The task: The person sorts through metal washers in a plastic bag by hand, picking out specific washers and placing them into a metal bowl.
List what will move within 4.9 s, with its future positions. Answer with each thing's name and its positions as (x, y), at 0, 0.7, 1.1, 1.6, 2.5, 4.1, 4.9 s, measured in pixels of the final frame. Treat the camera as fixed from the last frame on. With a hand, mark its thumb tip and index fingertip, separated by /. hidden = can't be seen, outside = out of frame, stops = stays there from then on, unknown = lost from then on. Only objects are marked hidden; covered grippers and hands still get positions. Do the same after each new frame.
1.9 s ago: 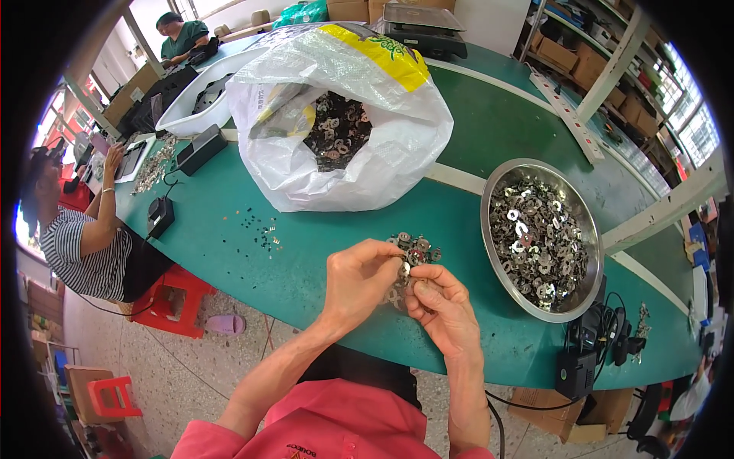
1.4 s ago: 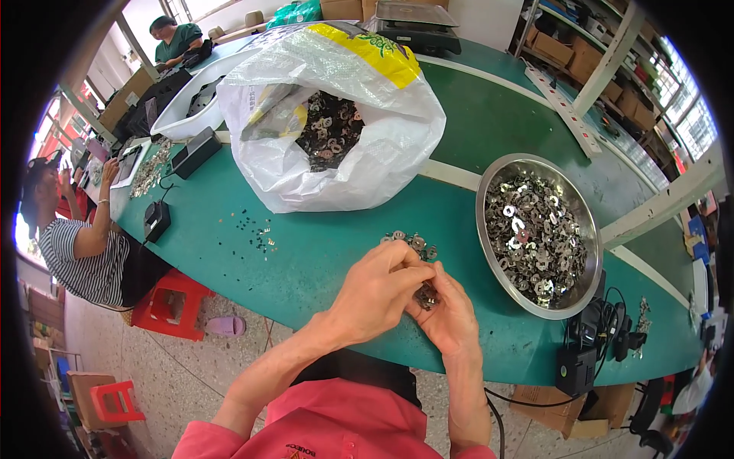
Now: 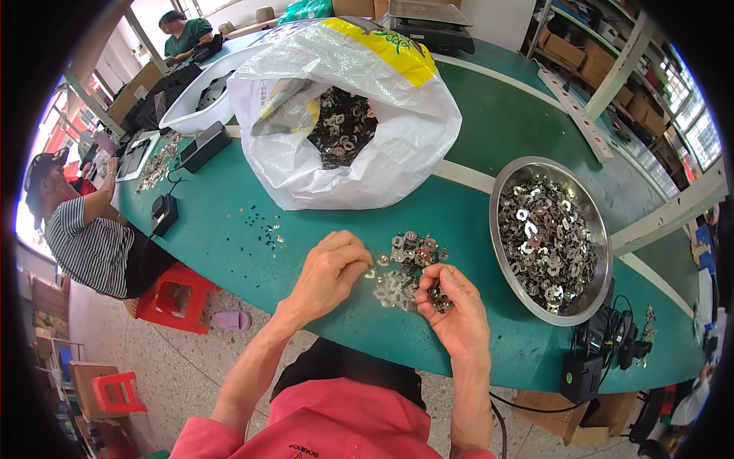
handful of metal washers: (439, 297) (439, 290) (438, 302) (435, 301) (438, 296) (535, 250) hidden
left hand: (361, 266)/(367, 262) (406, 281)/(410, 276) (364, 271)/(370, 259) (361, 276)/(367, 268) (364, 264)/(375, 250) (383, 259)/(385, 250) (380, 260)/(386, 250)
right hand: (449, 270)/(430, 271) (425, 282)/(418, 274) (436, 278)/(429, 278) (435, 280)/(425, 271) (444, 274)/(426, 269) (549, 219)/(542, 205) (548, 214)/(566, 199)

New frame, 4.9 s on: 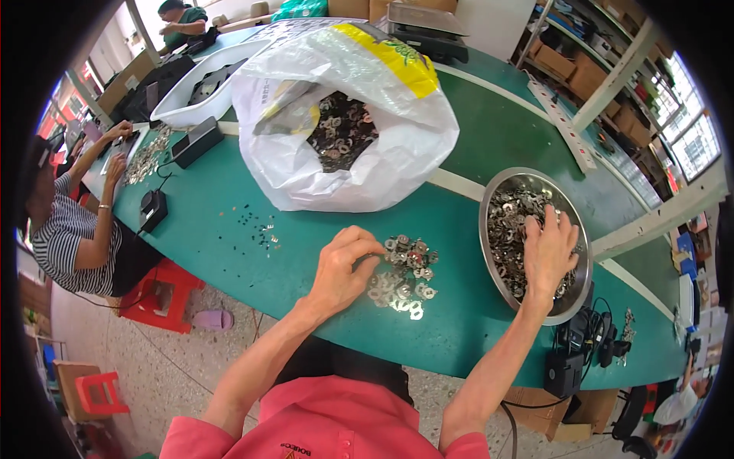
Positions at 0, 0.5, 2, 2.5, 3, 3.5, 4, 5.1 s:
left hand: (372, 263)/(377, 253) (363, 257)/(371, 250) (375, 244)/(385, 237) (369, 243)/(376, 242) (365, 236)/(372, 229) (376, 249)/(385, 235) (372, 245)/(380, 239) (352, 227)/(359, 222)
right hand: (532, 221)/(549, 208) (404, 255)/(404, 239) (411, 236)/(405, 226) (405, 238)/(395, 230) (385, 251)/(382, 238) (400, 241)/(391, 232) (397, 230)/(391, 215) (390, 221)/(384, 213)

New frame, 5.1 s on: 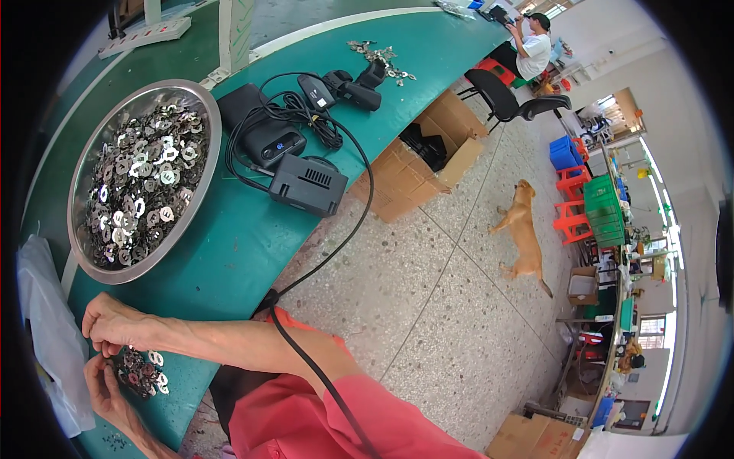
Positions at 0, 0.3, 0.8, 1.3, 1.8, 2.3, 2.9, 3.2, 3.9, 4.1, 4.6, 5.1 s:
handful of metal washers: hidden hidden hidden hidden hidden (107, 352) (110, 354) (108, 354) (107, 355) (109, 346) (114, 322) (117, 327)
left hand: (104, 369)/(102, 359) (94, 376)/(87, 362) (84, 373)/(73, 359) (84, 368)/(75, 352) (128, 379)/(123, 372) (130, 382)/(123, 373) (90, 368)/(91, 360) (83, 365)/(84, 358) (90, 372)/(83, 358) (122, 371)/(108, 355) (134, 371)/(125, 359) (110, 366)/(104, 362)
right hand: (96, 338)/(91, 339) (95, 346)/(94, 346) (95, 367)/(96, 359) (92, 348)/(98, 350) (91, 342)/(94, 344) (90, 350)/(94, 353) (91, 348)/(95, 353) (89, 349)/(94, 356) (88, 349)/(89, 348) (101, 328)/(100, 325) (97, 310)/(98, 316) (99, 318)/(102, 322)

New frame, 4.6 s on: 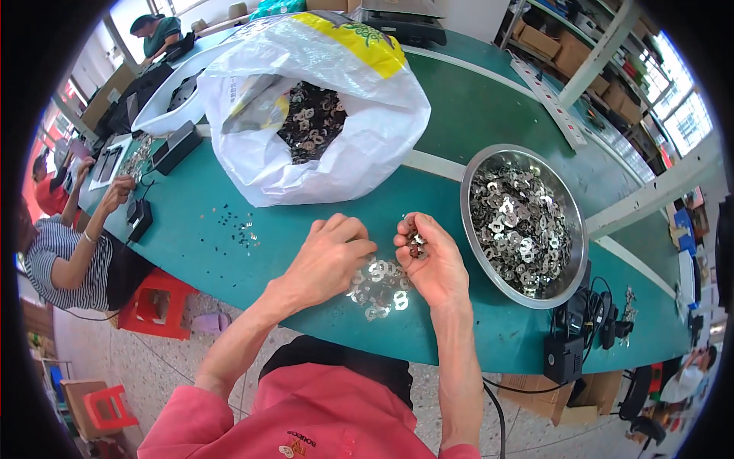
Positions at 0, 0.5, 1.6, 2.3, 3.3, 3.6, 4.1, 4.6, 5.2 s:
handful of metal washers: (415, 242) (410, 244) (389, 242) (373, 238) (384, 234) (382, 234) (385, 235) (383, 238) (383, 231)
left hand: (360, 264)/(370, 252) (360, 236)/(363, 229) (378, 227)/(383, 219) (348, 207)/(348, 210) (347, 209)/(350, 205) (356, 210)/(362, 202) (324, 229)/(336, 218) (332, 204)/(338, 193) (363, 210)/(368, 202)
right hand: (420, 219)/(408, 217) (412, 222)/(400, 222) (399, 231)/(392, 232) (370, 218)/(366, 216) (383, 212)/(379, 215) (389, 200)/(376, 215) (386, 203)/(379, 215) (383, 209)/(374, 219) (390, 205)/(377, 210)

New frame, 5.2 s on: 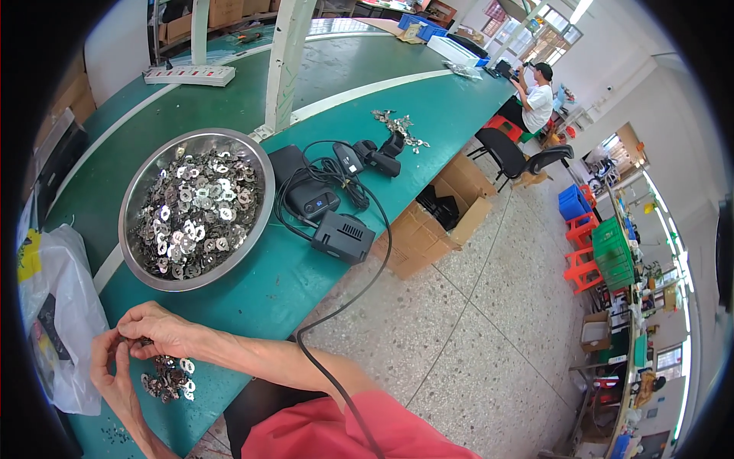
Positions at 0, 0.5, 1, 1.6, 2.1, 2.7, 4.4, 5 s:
handful of metal washers: (138, 342) (140, 332) (140, 334) (139, 344) (146, 332) (156, 325) (146, 340) (145, 340)
left hand: (119, 346)/(116, 337) (158, 402)/(148, 382) (150, 390)/(145, 388) (115, 349)/(115, 346) (128, 349)/(122, 339) (166, 375)/(156, 364) (159, 388)/(149, 370) (134, 373)/(130, 371)
right hand: (119, 325)/(122, 335) (120, 309)/(125, 327) (119, 313)/(125, 328) (119, 327)/(126, 341) (136, 330)/(130, 323) (135, 305)/(136, 319) (130, 337)/(128, 333) (124, 333)/(124, 332)

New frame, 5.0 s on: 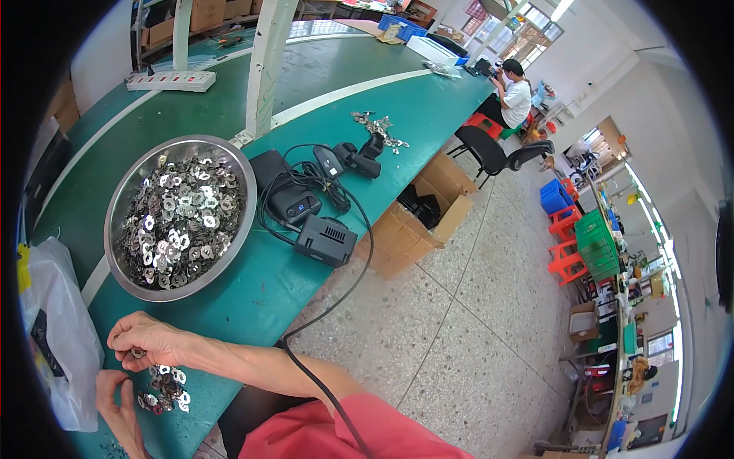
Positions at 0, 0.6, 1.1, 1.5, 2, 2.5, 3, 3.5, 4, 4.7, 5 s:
left hand: (127, 387)/(123, 385) (113, 368)/(110, 356) (143, 427)/(127, 399) (144, 418)/(135, 401) (134, 410)/(132, 403) (120, 373)/(116, 361) (127, 363)/(115, 348) stops
right hand: (114, 346)/(114, 346) (107, 340)/(116, 356) (107, 328)/(114, 345) (109, 333)/(116, 346) (109, 342)/(114, 348) (119, 341)/(120, 353) (128, 353)/(126, 350) (128, 344)/(124, 338) (135, 184)/(138, 164) (172, 403)/(145, 383) (180, 417)/(148, 393)

